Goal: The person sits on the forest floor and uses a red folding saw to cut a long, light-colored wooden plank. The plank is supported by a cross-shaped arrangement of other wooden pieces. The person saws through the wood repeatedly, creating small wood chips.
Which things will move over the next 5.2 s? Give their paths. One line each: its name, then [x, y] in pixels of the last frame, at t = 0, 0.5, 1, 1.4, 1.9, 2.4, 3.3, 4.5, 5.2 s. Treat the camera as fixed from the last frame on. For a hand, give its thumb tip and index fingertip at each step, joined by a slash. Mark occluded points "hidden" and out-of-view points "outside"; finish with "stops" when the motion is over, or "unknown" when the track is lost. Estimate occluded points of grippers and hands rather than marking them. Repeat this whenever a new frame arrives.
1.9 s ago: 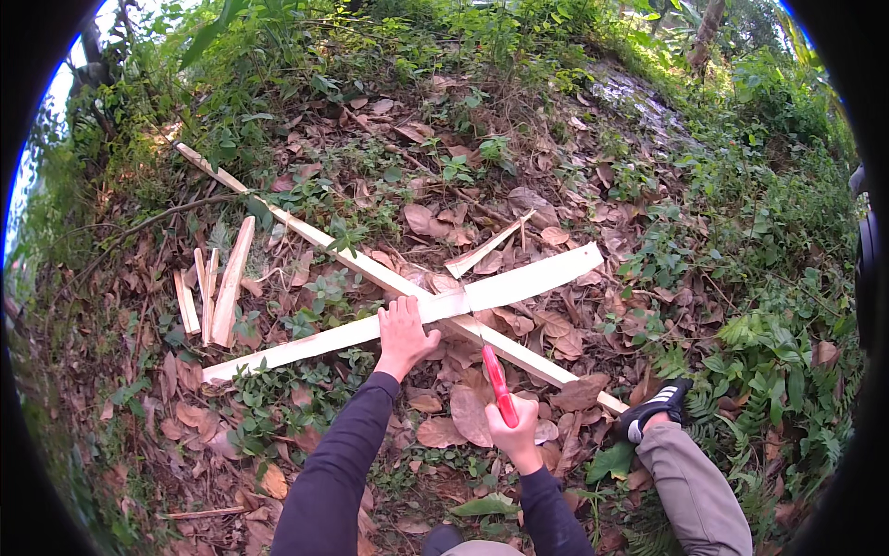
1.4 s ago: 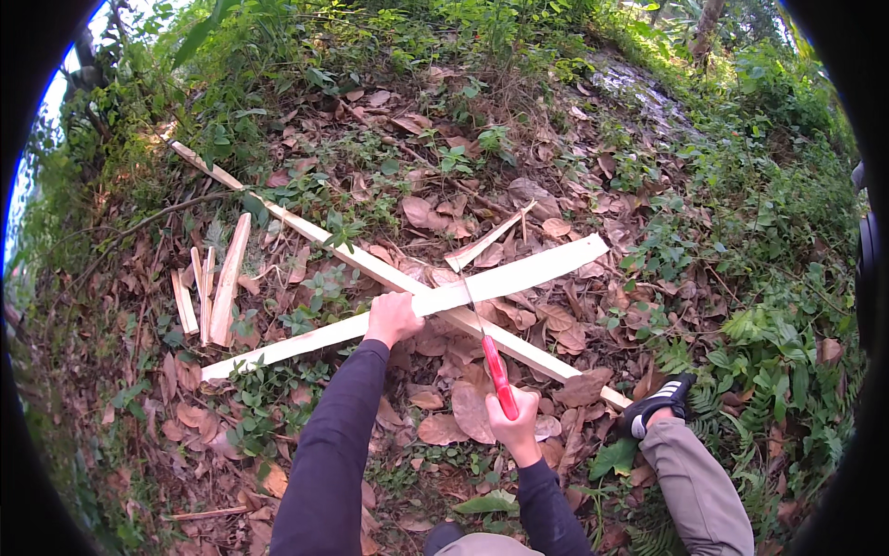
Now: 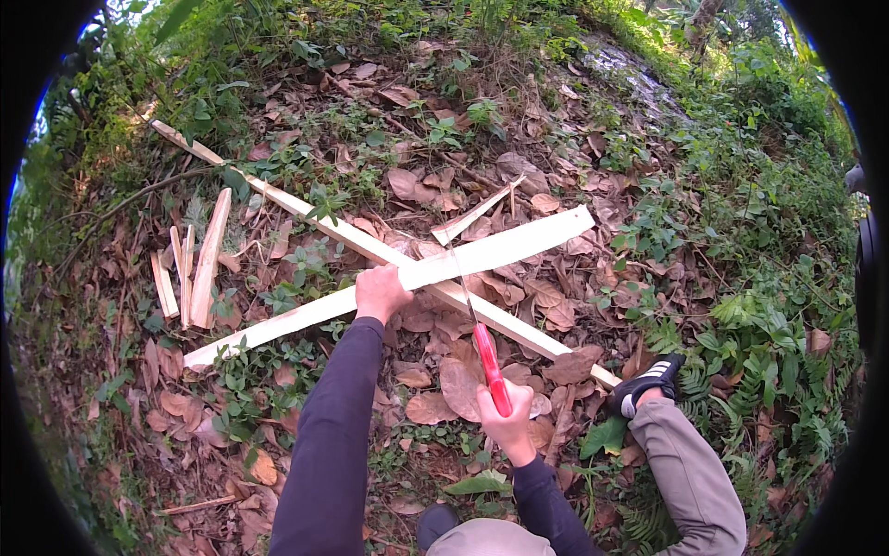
red-handled folding saw: [482, 336] [490, 329] [489, 330] [490, 332] [486, 333] [496, 357] [482, 328] [479, 340] [479, 308]
left hand: [405, 285]/[395, 279] [404, 289]/[393, 278] [386, 265]/[374, 285] [380, 270]/[372, 286] [378, 270]/[371, 285] [379, 269]/[370, 284] [377, 270]/[368, 285] [372, 261]/[364, 276] [373, 260]/[366, 276]
right hand: [485, 391]/[494, 405] [492, 383]/[501, 396] [494, 380]/[503, 395] [489, 383]/[496, 398] [491, 382]/[497, 395] [502, 403]/[507, 414] [487, 382]/[491, 392] [487, 391]/[490, 401] [494, 358]/[497, 370]

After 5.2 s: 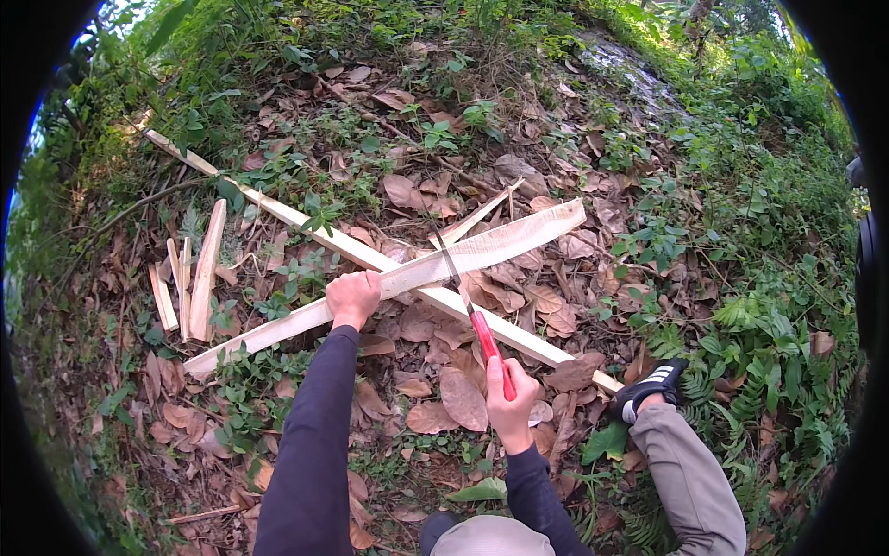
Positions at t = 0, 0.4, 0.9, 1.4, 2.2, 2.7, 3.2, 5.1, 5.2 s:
red-handled folding saw: [478, 320] [486, 334] [500, 368] [477, 318] [476, 312] [485, 346] [489, 346] [485, 337] [506, 384]
right hand: [493, 371]/[496, 383] [507, 383]/[503, 398] [509, 398]/[503, 413] [493, 361]/[493, 379] [494, 353]/[496, 376] [496, 380]/[494, 394] [498, 382]/[494, 395] [504, 372]/[505, 387] [516, 416]/[515, 430]

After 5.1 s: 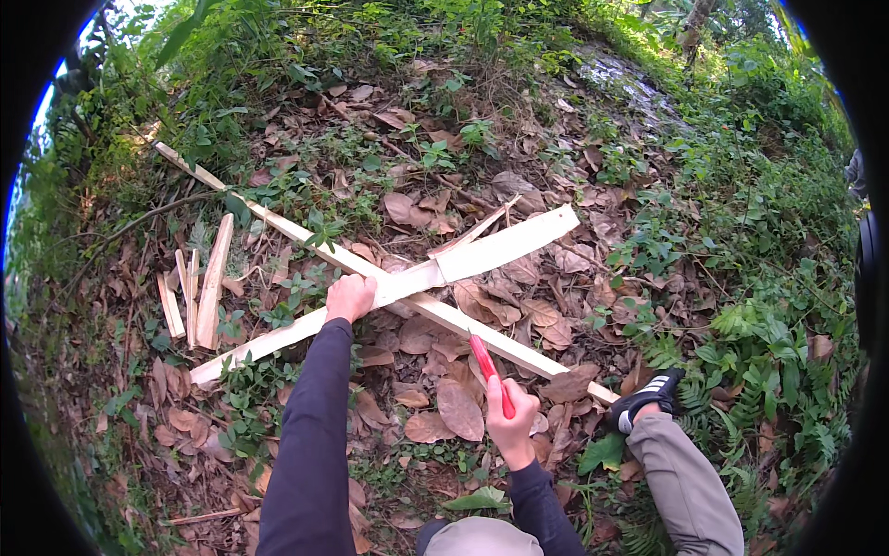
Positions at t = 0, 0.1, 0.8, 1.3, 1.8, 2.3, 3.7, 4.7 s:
red-handled folding saw: [478, 347] [498, 393] [486, 380] [486, 373] [483, 363] [478, 324] [505, 378] [509, 373]
wide light-colored wooden plank: [393, 286] [393, 290] [391, 299] [387, 300] [394, 302] [394, 302] [400, 307] [399, 311]
left hand: [371, 279]/[363, 291] [369, 276]/[361, 289] [390, 294]/[367, 306] [401, 306]/[367, 305] [402, 312]/[386, 294] [401, 318]/[388, 296] [397, 296]/[386, 309] [400, 300]/[387, 311]
right hand: [496, 381]/[497, 396] [507, 424]/[506, 437] [507, 428]/[501, 448] [501, 405]/[502, 426] [494, 395]/[500, 417] [496, 358]/[498, 379] [515, 417]/[509, 427] [515, 406]/[510, 421]

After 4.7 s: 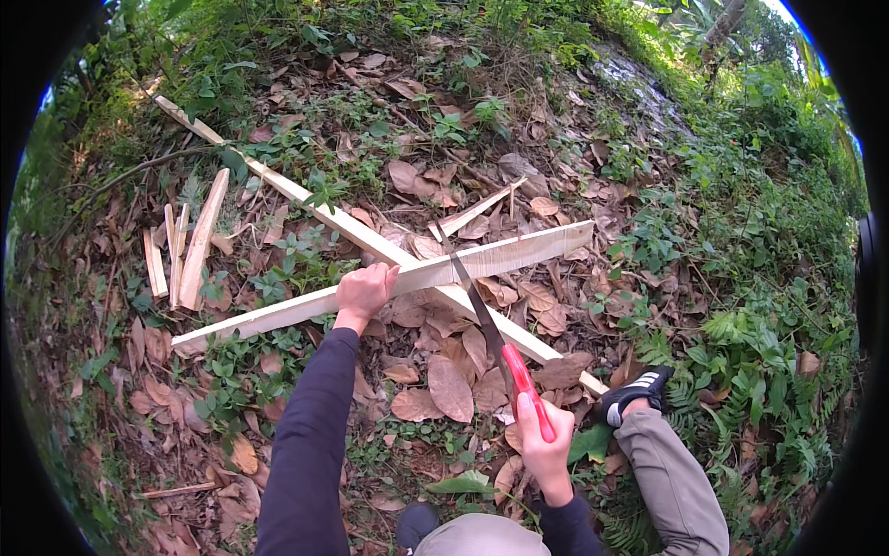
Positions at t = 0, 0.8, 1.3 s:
red-handled folding saw: [508, 352] [479, 324] [475, 337]
left hand: [396, 270]/[380, 281] [411, 289]/[380, 278] [391, 262]/[379, 280]
right hand: [513, 386]/[507, 401] [481, 377]/[493, 387] [477, 380]/[481, 393]

